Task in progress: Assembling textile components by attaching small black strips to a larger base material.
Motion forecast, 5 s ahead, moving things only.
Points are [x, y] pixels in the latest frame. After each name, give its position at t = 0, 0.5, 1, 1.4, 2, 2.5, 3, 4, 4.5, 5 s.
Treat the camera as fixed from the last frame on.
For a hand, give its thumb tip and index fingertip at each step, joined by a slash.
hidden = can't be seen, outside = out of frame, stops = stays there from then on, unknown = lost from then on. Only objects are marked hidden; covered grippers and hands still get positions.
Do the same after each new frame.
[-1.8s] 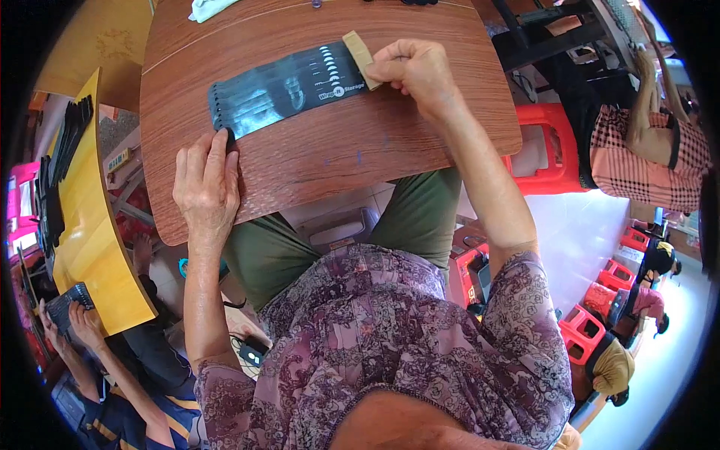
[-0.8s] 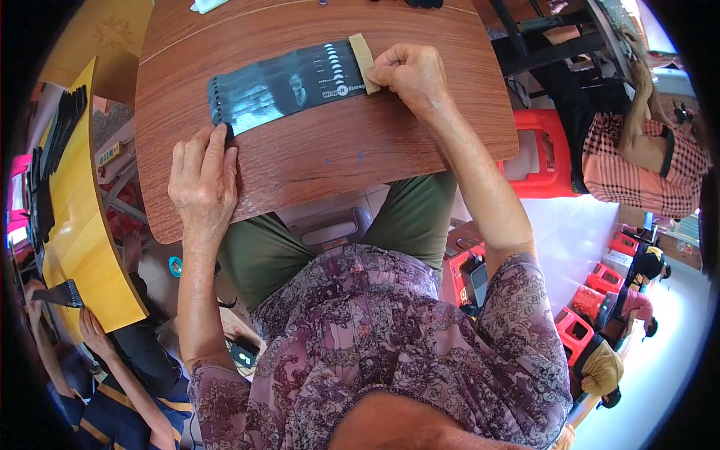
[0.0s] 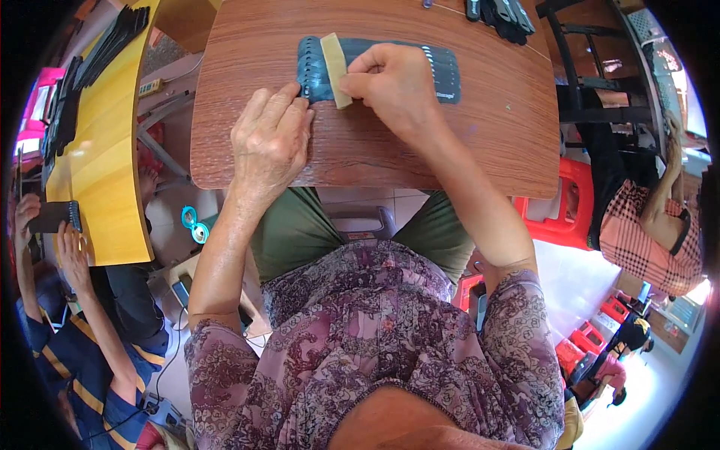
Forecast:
sheet of black straps with white logos: [362, 62] [362, 62] [362, 62] [362, 62] [362, 62] [362, 62] [370, 67] [364, 69] [369, 66] [380, 62]
flat tan strip: [335, 70] [325, 67] [322, 67] [359, 59] [503, 89] [511, 88] stops
left hand: [305, 112]/[303, 97] [307, 115]/[306, 101] [308, 115]/[307, 101] [306, 111]/[304, 96] [275, 55]/[280, 52] [304, 36]/[291, 44] [304, 35]/[292, 38] [308, 48]/[293, 43] [316, 65]/[307, 52] [321, 62]/[337, 31]
right hand: [347, 81]/[351, 79] [341, 73]/[348, 73] [348, 69]/[347, 76] [376, 66]/[382, 65] [508, 91]/[510, 98] [449, 80]/[459, 83] [447, 79]/[457, 80] stops

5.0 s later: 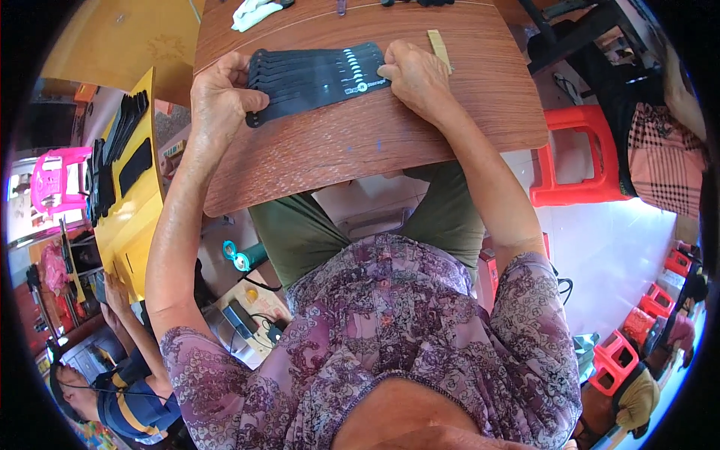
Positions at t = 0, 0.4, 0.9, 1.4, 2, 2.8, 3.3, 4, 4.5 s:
sheet of black straps with white logos: [318, 79] [325, 79] [346, 53] [374, 38] [404, 33] [406, 29] [467, 39] [476, 70] [429, 61]
small black strip: hidden hidden hidden hidden [369, 45] [334, 56] [311, 65] [339, 80] [346, 81]
left hand: [259, 101]/[261, 73] [276, 101]/[284, 70] outside outside [337, 68]/[339, 53] [356, 54]/[356, 64] [301, 55]/[306, 58] [333, 68]/[337, 70] [343, 75]/[344, 71]
right hand: [381, 66]/[393, 65] [384, 69]/[388, 52] [367, 85]/[384, 52] [363, 51]/[389, 66] [411, 25]/[410, 43] [393, 51]/[391, 75] [495, 43]/[472, 53] [488, 54]/[492, 74] [408, 72]/[414, 85]

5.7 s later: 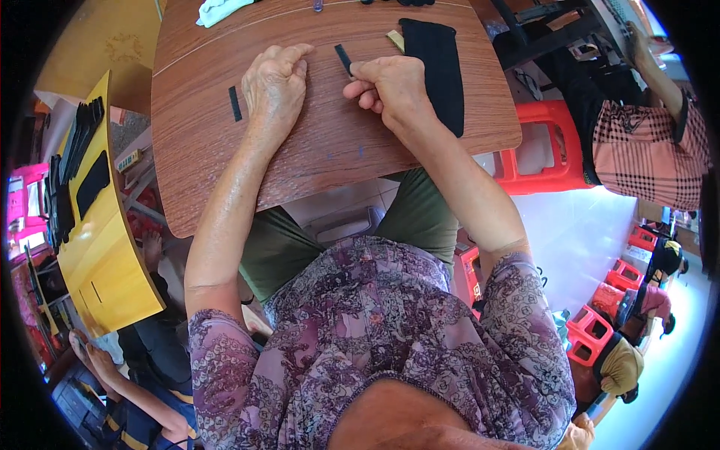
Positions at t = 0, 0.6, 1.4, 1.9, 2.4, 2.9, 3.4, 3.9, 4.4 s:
left hand: [302, 63]/[307, 47] [310, 73]/[334, 54] [315, 72]/[335, 55] [315, 72]/[337, 54] [314, 69]/[336, 52] [314, 67]/[336, 52] [335, 68]/[339, 50] [346, 77]/[332, 50] [418, 82]/[403, 67]
right hand: [353, 67]/[353, 76] [351, 67]/[351, 71] [351, 65]/[352, 71] [348, 66]/[351, 71] [349, 67]/[349, 74] [340, 70]/[345, 84] [354, 94]/[359, 111] [483, 112]/[475, 125] [451, 107]/[452, 105]

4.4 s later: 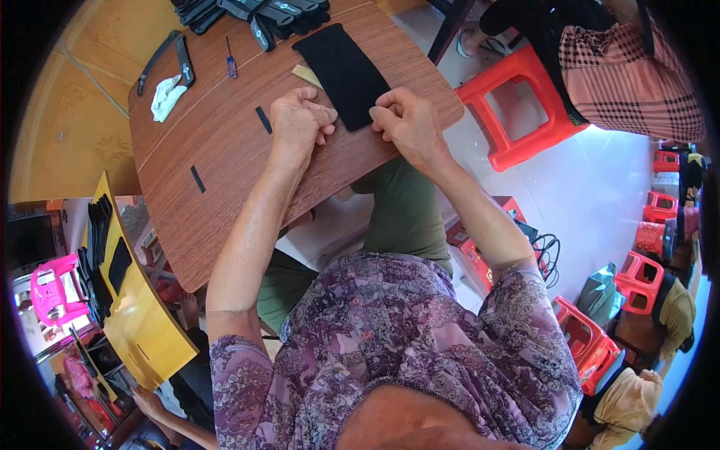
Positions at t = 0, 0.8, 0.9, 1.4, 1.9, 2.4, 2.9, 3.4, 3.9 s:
sheet of black straps with white logos: [344, 75] [349, 58] [357, 57] [366, 77] [324, 126] [270, 144] [262, 134] [239, 122] [231, 77]
left hand: [333, 102]/[321, 94] [368, 77]/[362, 92] [372, 73]/[369, 87] [306, 59]/[299, 52] [280, 123]/[279, 113] [199, 163]/[198, 148] [217, 160]/[216, 149] [194, 158]/[202, 146] [187, 132]/[192, 128]
right hand: [375, 111]/[379, 107] [382, 98]/[389, 69] [390, 89]/[396, 63] [430, 75]/[427, 72] [367, 88]/[377, 50] [368, 127]/[366, 120] [316, 109]/[311, 109] [306, 73]/[307, 82] [307, 43]/[305, 48]

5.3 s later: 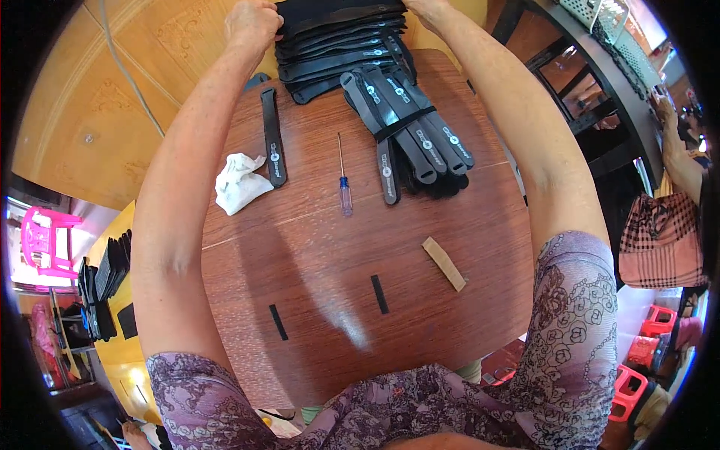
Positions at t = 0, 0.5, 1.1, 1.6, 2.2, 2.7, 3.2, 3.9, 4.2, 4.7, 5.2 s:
single black strap with white logo: [273, 137] [273, 137] [273, 137] [273, 137] [273, 137] [273, 137] [290, 128] [271, 129] stops
left hand: [274, 19]/[274, 10] [274, 29]/[276, 28] [259, 165]/[266, 156] [294, 335]/[301, 322] [410, 359]/[419, 348] [424, 347]/[429, 341] [427, 345]/[431, 341] [421, 349]/[427, 343] [419, 350]/[425, 343] [415, 350]/[421, 341] [405, 160]/[379, 172]
right hand: outside [381, 6]/[394, 12] [399, 115]/[399, 96] [443, 255]/[445, 241] [418, 130]/[407, 117] [285, 127]/[298, 123] [295, 133]/[305, 127] [297, 139]/[305, 133] [413, 115]/[403, 103] [408, 112]/[406, 103] [411, 117]/[408, 108]

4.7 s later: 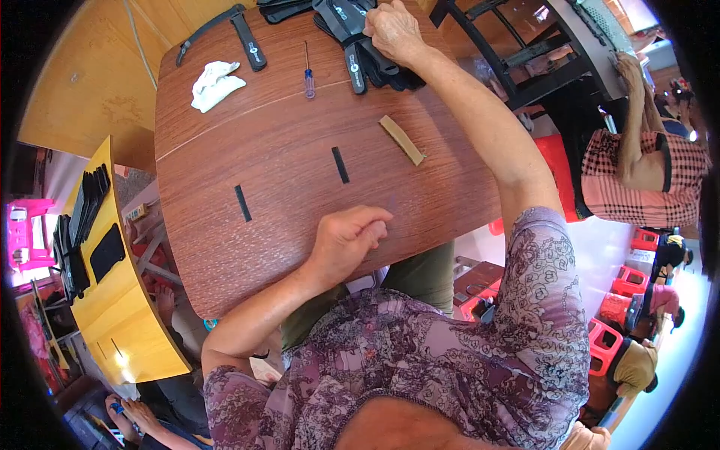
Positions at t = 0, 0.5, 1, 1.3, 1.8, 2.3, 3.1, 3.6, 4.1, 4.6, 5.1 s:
banded bundle of black straps: [362, 40] [370, 39] [381, 39] [372, 42] [373, 44] [375, 44] [364, 47] stops
left hand: [381, 233]/[386, 222] [365, 63]/[342, 73] [373, 66]/[368, 74] [379, 70]/[375, 79] [340, 23]/[330, 42] [338, 27]/[332, 34] [331, 30]/[319, 27] [336, 30]/[319, 27] [341, 31]/[318, 25] [339, 20]/[331, 16] [341, 22]/[336, 17]
right hand: [370, 29]/[368, 24] [372, 33]/[371, 27] [369, 33]/[369, 24] [361, 36]/[367, 28] [364, 31]/[369, 29] [373, 30]/[368, 26] [334, 31]/[358, 23] [330, 36]/[350, 22] [335, 32]/[351, 23] [336, 31]/[346, 15] outside/[315, 1]

